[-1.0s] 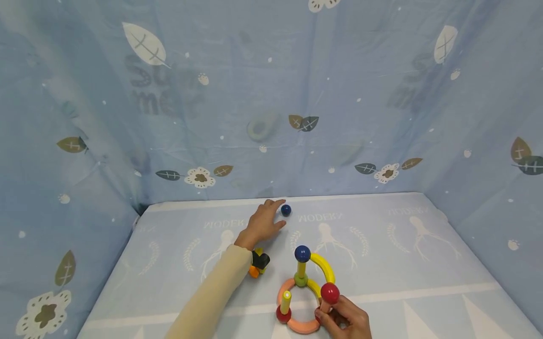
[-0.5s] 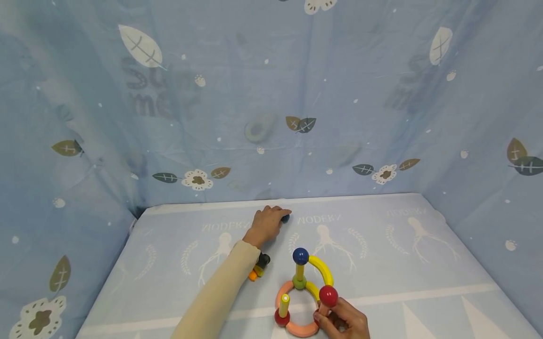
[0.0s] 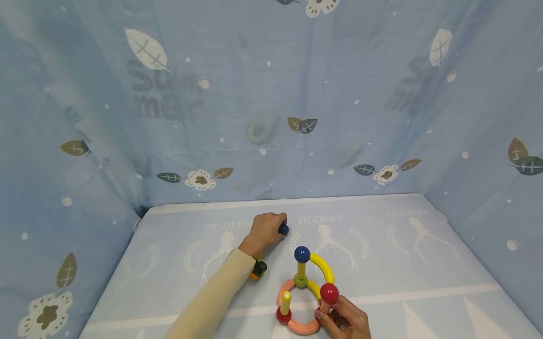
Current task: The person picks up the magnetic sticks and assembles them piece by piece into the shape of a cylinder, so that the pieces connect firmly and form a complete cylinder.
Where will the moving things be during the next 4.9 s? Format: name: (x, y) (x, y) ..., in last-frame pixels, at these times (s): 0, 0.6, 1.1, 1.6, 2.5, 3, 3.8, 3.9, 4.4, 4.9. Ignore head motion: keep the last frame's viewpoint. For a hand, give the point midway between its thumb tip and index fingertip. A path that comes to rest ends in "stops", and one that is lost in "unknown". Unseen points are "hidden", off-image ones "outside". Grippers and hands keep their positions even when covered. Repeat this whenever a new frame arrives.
blue magnetic ball: (283, 230) (275, 237) (278, 257) (285, 285) (288, 292) stops
yellow curved magnetic stick: (260, 257) (260, 257) (260, 257) (260, 257) (260, 257) (260, 257) (262, 263) (262, 263) (271, 263) (274, 253)
left hand: (282, 231) (277, 242) (280, 265) (287, 297) (290, 301) (270, 285) (257, 260) (257, 259) (266, 265) (275, 252)

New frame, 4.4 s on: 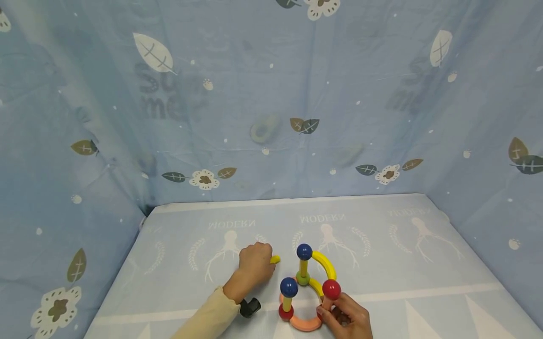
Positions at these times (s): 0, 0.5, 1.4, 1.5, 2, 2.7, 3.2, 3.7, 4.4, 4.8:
yellow curved magnetic stick: (273, 260) (276, 250) (284, 260) stops
orange curved magnetic stick: (256, 266) (256, 266) hidden hidden hidden (255, 266) (250, 272) (247, 284) (301, 314) (318, 310)
left hand: (269, 263) (278, 250) (288, 258) (288, 258) (287, 257) (252, 268) (244, 276) (243, 290) (294, 313) (313, 312)

